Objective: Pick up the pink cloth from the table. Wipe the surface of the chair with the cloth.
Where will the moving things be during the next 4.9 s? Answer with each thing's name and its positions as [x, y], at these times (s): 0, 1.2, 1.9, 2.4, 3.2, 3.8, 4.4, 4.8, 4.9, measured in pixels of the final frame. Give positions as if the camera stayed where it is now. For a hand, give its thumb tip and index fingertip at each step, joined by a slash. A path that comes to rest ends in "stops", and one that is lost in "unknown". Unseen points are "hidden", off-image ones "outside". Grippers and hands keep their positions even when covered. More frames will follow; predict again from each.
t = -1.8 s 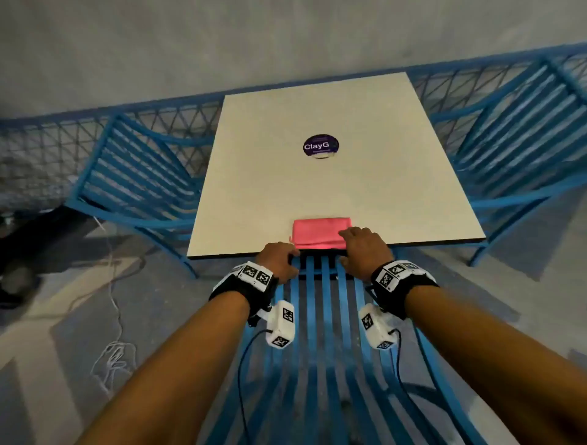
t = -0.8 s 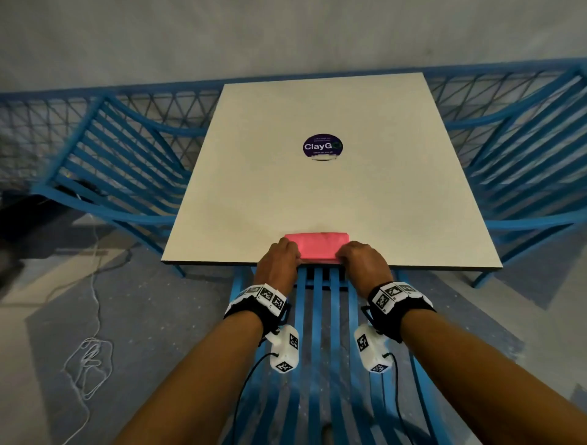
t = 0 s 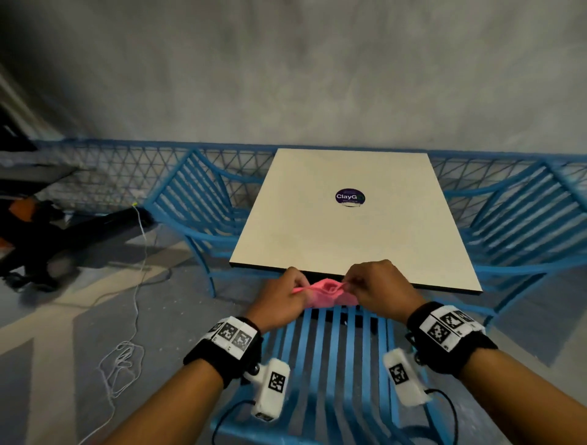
pink cloth: [326, 293] [209, 430] [243, 434] [274, 444] outside outside [192, 431] [228, 444] [216, 419]
left hand: [317, 295]/[310, 291] [201, 442]/[217, 419] outside/[237, 433] outside/[277, 437] outside/[259, 436] outside [184, 433]/[195, 423] [220, 443]/[230, 429] [197, 435]/[213, 413]
right hand: [345, 286]/[343, 286] [249, 435]/[245, 410] [294, 420]/[291, 407] [298, 428]/[296, 424] [272, 417]/[271, 412] [273, 408]/[270, 406] [282, 411]/[283, 410] [289, 418]/[288, 413] [296, 419]/[294, 416]

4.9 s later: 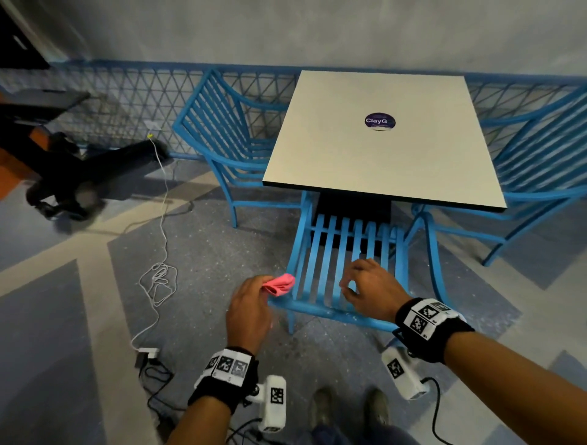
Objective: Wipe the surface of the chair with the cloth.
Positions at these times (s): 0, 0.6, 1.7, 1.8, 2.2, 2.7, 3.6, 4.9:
pink cloth: [280, 284] [347, 303] [376, 310] [394, 315] [401, 319] [410, 318] [530, 350] [554, 396]
left hand: [263, 297]/[275, 282] [344, 329]/[342, 297] [377, 336]/[374, 303] [391, 339]/[390, 307] [394, 316]/[396, 304] [403, 342]/[402, 311] [513, 374]/[533, 343] [529, 389]/[559, 385]
right hand: [345, 288]/[341, 287] [395, 300]/[391, 297] [438, 314]/[434, 310] [439, 317]/[435, 312] [473, 313]/[471, 311] [500, 341]/[498, 320] [583, 367]/[574, 343] [572, 355]/[557, 342]

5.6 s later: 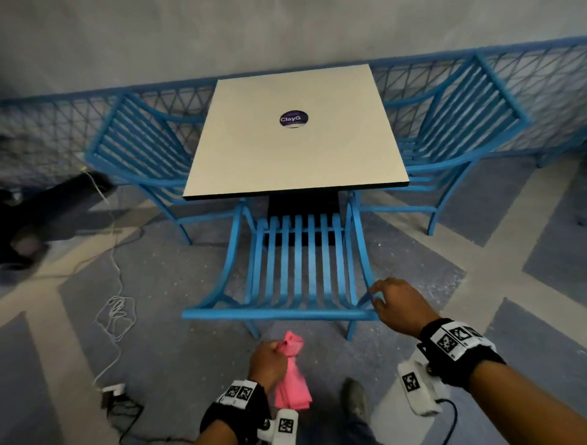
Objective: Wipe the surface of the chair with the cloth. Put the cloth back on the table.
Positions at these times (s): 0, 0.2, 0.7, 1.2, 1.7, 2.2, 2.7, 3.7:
pink cloth: [292, 374] [235, 367] [254, 354] [383, 364] [393, 341] [319, 291] [287, 237] [289, 171]
left hand: [292, 351]/[293, 355] [221, 346]/[226, 361] [246, 329]/[250, 333] [378, 335]/[384, 329] [397, 314]/[410, 314] [334, 268]/[331, 261] [275, 248]/[267, 242] [275, 170]/[278, 166]
right hand: [377, 299]/[369, 293] [342, 297]/[336, 289] [338, 291]/[334, 284] [402, 302]/[398, 293] [407, 313]/[397, 287] [329, 267]/[345, 270] [309, 217]/[307, 224] [318, 165]/[309, 165]

